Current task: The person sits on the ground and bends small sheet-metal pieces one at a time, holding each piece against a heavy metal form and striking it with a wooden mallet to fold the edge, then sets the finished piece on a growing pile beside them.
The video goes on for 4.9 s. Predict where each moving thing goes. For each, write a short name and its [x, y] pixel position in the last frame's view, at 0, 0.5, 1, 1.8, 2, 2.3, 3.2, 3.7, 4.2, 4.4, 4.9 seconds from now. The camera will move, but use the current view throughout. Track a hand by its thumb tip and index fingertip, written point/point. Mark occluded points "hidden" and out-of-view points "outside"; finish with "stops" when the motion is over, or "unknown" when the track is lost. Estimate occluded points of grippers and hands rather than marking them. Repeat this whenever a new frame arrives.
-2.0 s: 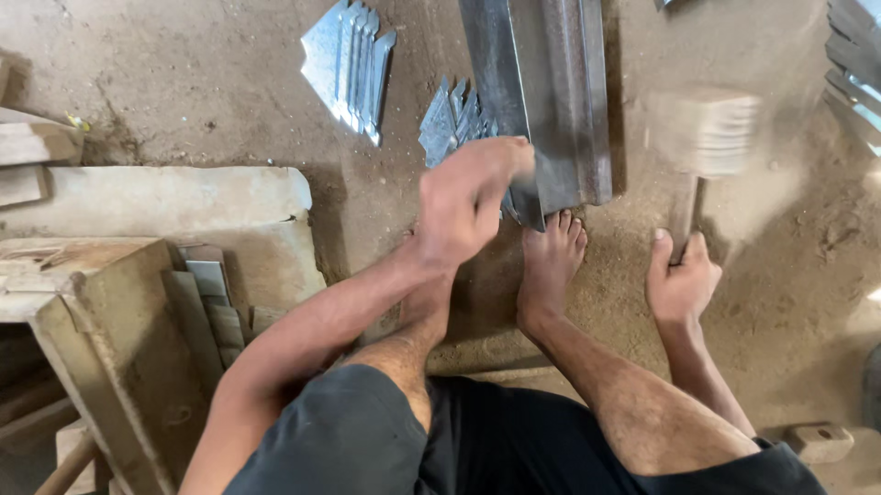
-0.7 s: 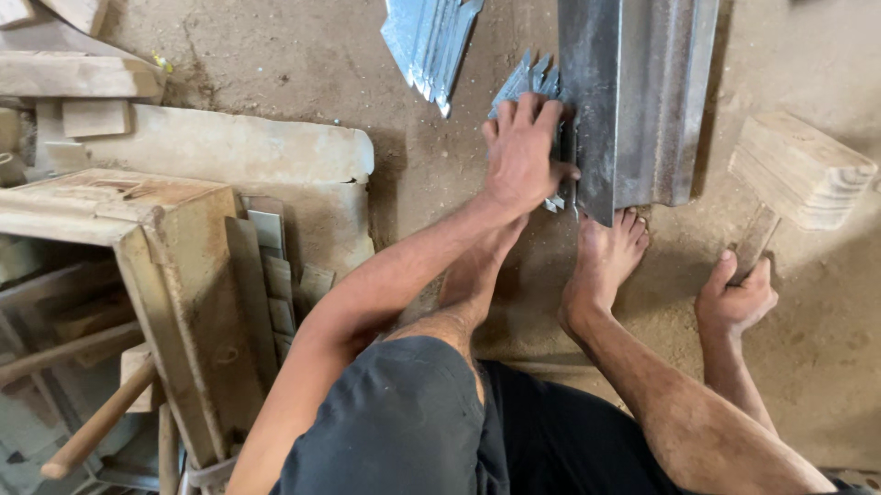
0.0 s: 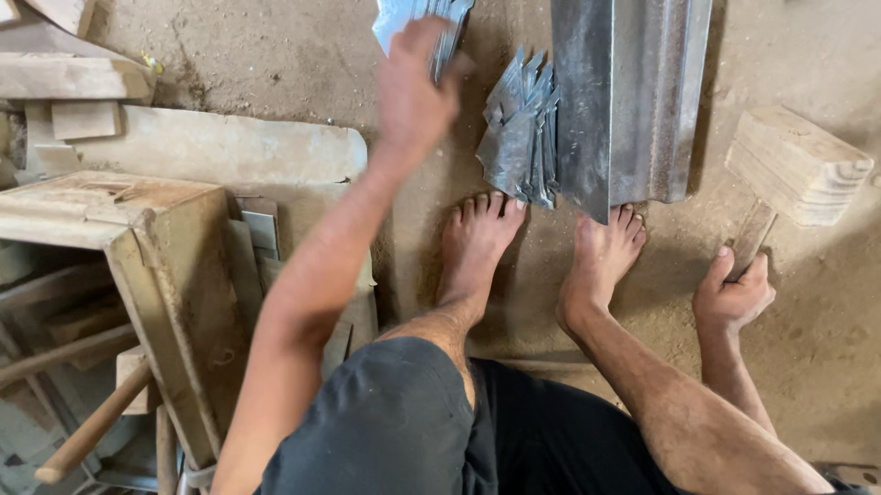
wooden mallet: [794, 172] [807, 152] [734, 108] [710, 128] outside outside [800, 155] [797, 154] [851, 171] [772, 131] outside
triangular sheet-metal piece: hidden [442, 32] [602, 94] [603, 98] [608, 97] [608, 95] hidden hidden hidden hidden hidden
triangular sheet-metal piece: hidden hidden hidden hidden hidden hidden hidden [411, 39] [502, 60] [602, 107] [608, 109]
left hand: [473, 66]/[453, 28] [439, 37]/[416, 4] [593, 105]/[600, 87] [595, 106]/[602, 76] [596, 107]/[605, 76] [598, 108]/[606, 79] [443, 61]/outside [403, 39]/[379, 6] [491, 75]/[485, 52] [589, 118]/[594, 105] [596, 122]/[601, 95]
right hand: [726, 244]/[732, 252] [737, 252]/[731, 274] [695, 244]/[692, 265] [692, 259]/[700, 254] [729, 274]/[721, 258] [737, 267]/[714, 267] [731, 250]/[728, 263] [728, 251]/[723, 267] [740, 269]/[725, 276] [706, 259]/[695, 269] [707, 285]/[720, 274]

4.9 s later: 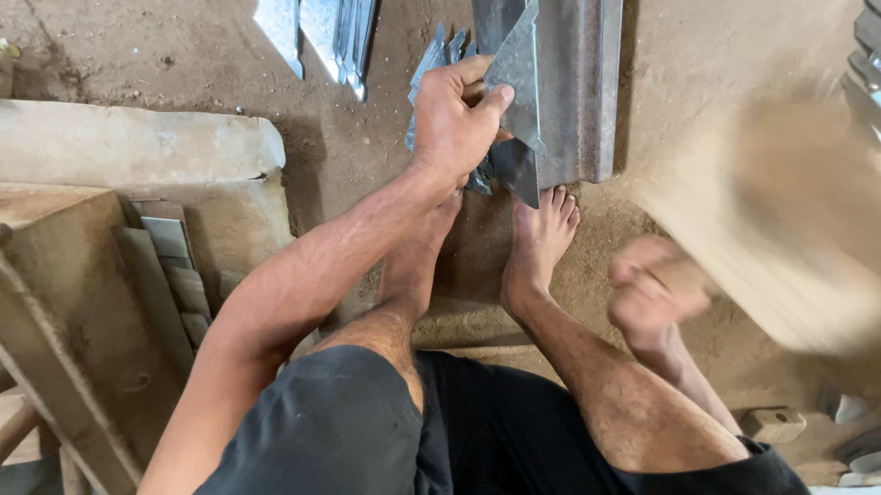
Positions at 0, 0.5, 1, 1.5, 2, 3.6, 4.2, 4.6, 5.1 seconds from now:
wooden mallet: [778, 227] [720, 108] [744, 171] [775, 70] [711, 134] [703, 150] [704, 149] [732, 148] [654, 106]
triangular sheet-metal piece: [519, 77] [520, 78] [522, 79] [523, 74] [513, 196] hidden hidden hidden hidden
triangular sheet-metal piece: [279, 25] [279, 25] [279, 25] [279, 25] [279, 25] [279, 25] [268, 15] [272, 18] [516, 77]
left hand: [508, 91]/[511, 62] [508, 94]/[510, 65] [509, 95]/[512, 67] [512, 96]/[522, 70] [494, 207]/[503, 194] unknown
right hand: [624, 256]/[637, 244] [640, 241]/[631, 243] [636, 237]/[625, 247] [666, 210]/[655, 218] [656, 219]/[657, 230] [654, 239]/[654, 260] [653, 239]/[652, 260] [667, 248]/[657, 267] [617, 235]/[618, 255]

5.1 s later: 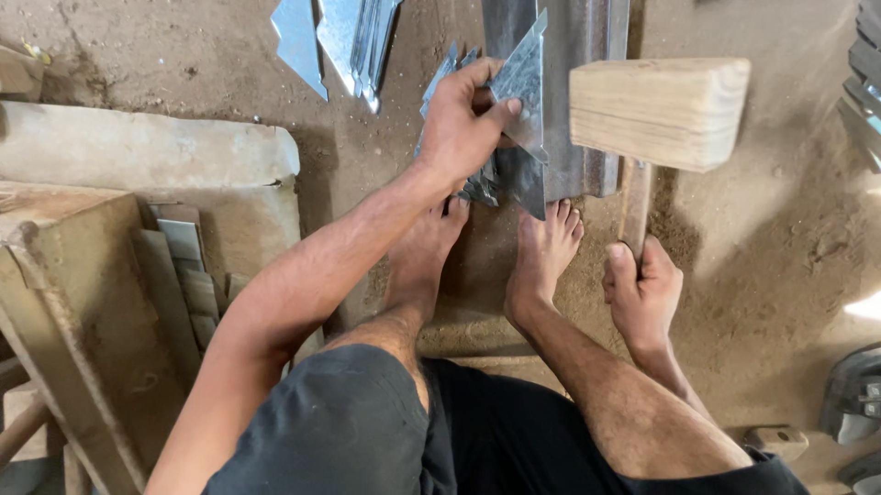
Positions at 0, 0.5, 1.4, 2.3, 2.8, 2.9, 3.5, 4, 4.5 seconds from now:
wooden mallet: [657, 120] [675, 154] [807, 213] [734, 150] [717, 144] [748, 161] [665, 96] [773, 153] [782, 218]
triangular sheet-metal piece: [523, 88] [527, 89] [529, 89] [492, 202] hidden hidden hidden hidden hidden
triangular sheet-metal piece: [299, 41] [299, 41] [299, 41] [299, 41] [288, 19] [335, 47] [525, 95] stops
left hand: [517, 104]/[524, 76] [517, 103]/[505, 59] [520, 106]/[517, 63] [479, 197]/[486, 169] [317, 51]/outside [340, 55]/[312, 8] [515, 107]/[519, 78] stops
right hand: [619, 243]/[619, 264] [629, 252]/[629, 254] [650, 256]/[639, 261] [668, 239]/[658, 251] [663, 247]/[656, 269] [658, 253]/[652, 264] [631, 240]/[628, 246] [657, 261]/[652, 253] [646, 270]/[636, 268]

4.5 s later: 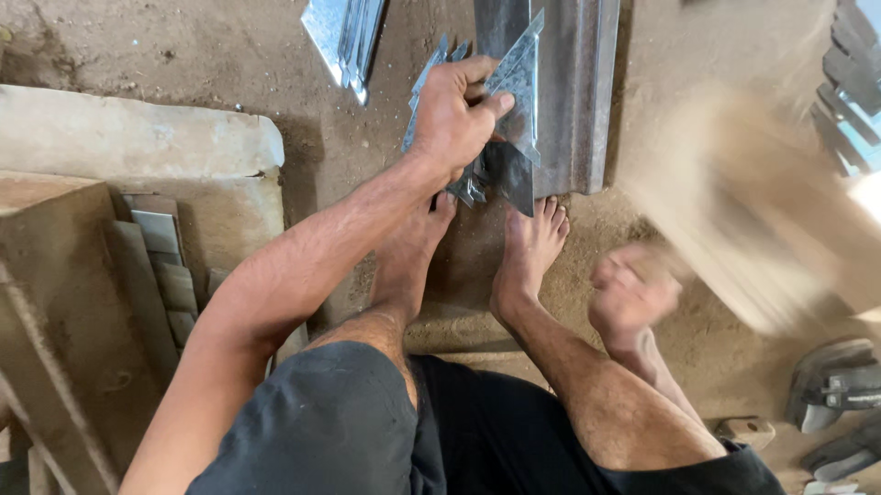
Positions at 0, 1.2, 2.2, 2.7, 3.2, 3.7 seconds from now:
wooden mallet: [757, 213] [701, 161] [718, 158] [641, 103] [636, 115] [772, 211]
triangular sheet-metal piece: [519, 87] [488, 196] hidden hidden hidden hidden
triangular sheet-metal piece: hidden hidden [344, 17] [513, 89] [517, 92] [520, 98]
left hand: [508, 101]/[508, 74] [471, 188]/[478, 157] [346, 26]/outside [502, 101]/[512, 78] [506, 102]/[501, 66] [508, 101]/[502, 63]
right hand: [629, 263]/[619, 261] [641, 234]/[645, 233] [645, 241]/[641, 250] [605, 229]/[606, 249] [612, 244]/[619, 237] [638, 266]/[631, 259]

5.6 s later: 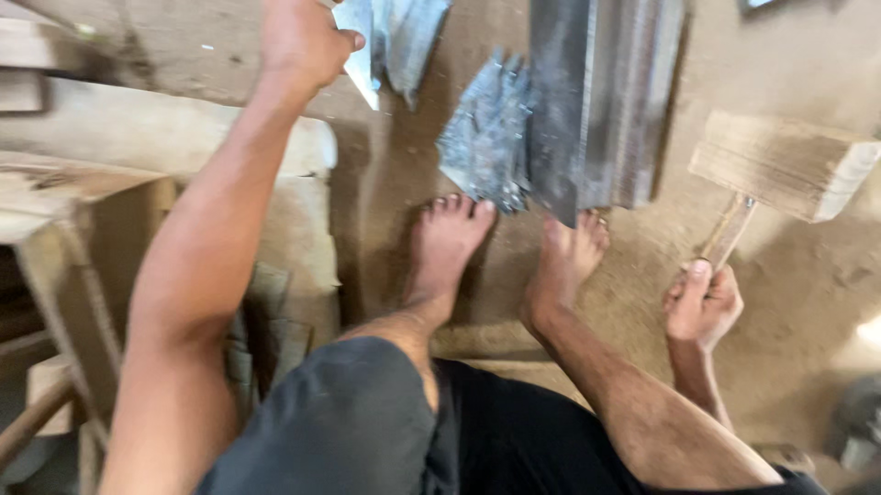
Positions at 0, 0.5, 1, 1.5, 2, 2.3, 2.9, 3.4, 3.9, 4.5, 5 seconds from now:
wooden mallet: [780, 170] [695, 137] [813, 223] [758, 141] [810, 213] [851, 209] [743, 179] [744, 175] [712, 133] [873, 282] [654, 132]
triangular sheet-metal piece: [358, 41] [564, 95] [568, 102] [571, 102] [572, 106] [573, 104] [548, 228] hidden hidden hidden hidden
triangular sheet-metal piece: hidden hidden hidden hidden hidden hidden hidden [354, 20] [562, 91] stops
left hand: [393, 39]/[375, 41] [554, 106]/[558, 93] [555, 109]/[560, 89] [555, 109]/[556, 76] [558, 110]/[560, 81] [559, 108]/[561, 83] [526, 218]/[539, 199] [366, 35]/[333, 2] [547, 104]/[553, 83] [553, 101]/[554, 78] [556, 99]/[559, 87]
right hand: [701, 261]/[689, 273] [649, 251]/[640, 252] [681, 281]/[687, 289] [677, 266]/[666, 256] [684, 266]/[672, 270] [697, 266]/[676, 263] [686, 251]/[690, 249] [685, 250]/[687, 249] [655, 250]/[650, 268] [717, 291]/[697, 277] [668, 260]/[663, 251]

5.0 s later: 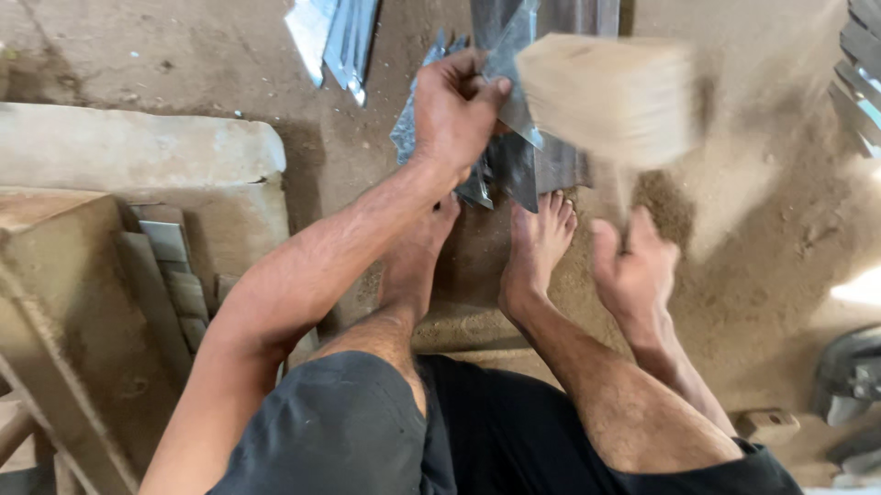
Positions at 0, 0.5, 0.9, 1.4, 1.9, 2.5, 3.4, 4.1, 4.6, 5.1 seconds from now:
wooden mallet: [608, 107] [796, 148] [626, 70] [701, 150] [705, 149] [668, 95] [798, 245] [764, 170] [727, 60] [696, 140]
triangular sheet-metal piece: [515, 71] [520, 73] [518, 76] [496, 216] hidden hidden hidden hidden hidden hidden
triangular sheet-metal piece: hidden hidden hidden hidden [316, 31] [509, 73] [517, 79] [521, 76] [517, 88] hidden
left hand: [507, 81]/[509, 68] [507, 85]/[504, 68] [508, 81]/[507, 65] [477, 180]/[482, 174] [344, 37]/outside [495, 92]/[495, 56] [506, 90]/[506, 57] [510, 88]/[513, 61] [508, 106]/[508, 80] [336, 24]/outside
right hand: [631, 237]/[628, 227] [646, 232]/[638, 230] [638, 207]/[622, 215] [648, 227]/[651, 223] [649, 227]/[646, 225] [617, 228]/[616, 244] [666, 325]/[657, 313] [649, 250]/[638, 236] [655, 207]/[650, 226] [645, 231]/[640, 251]

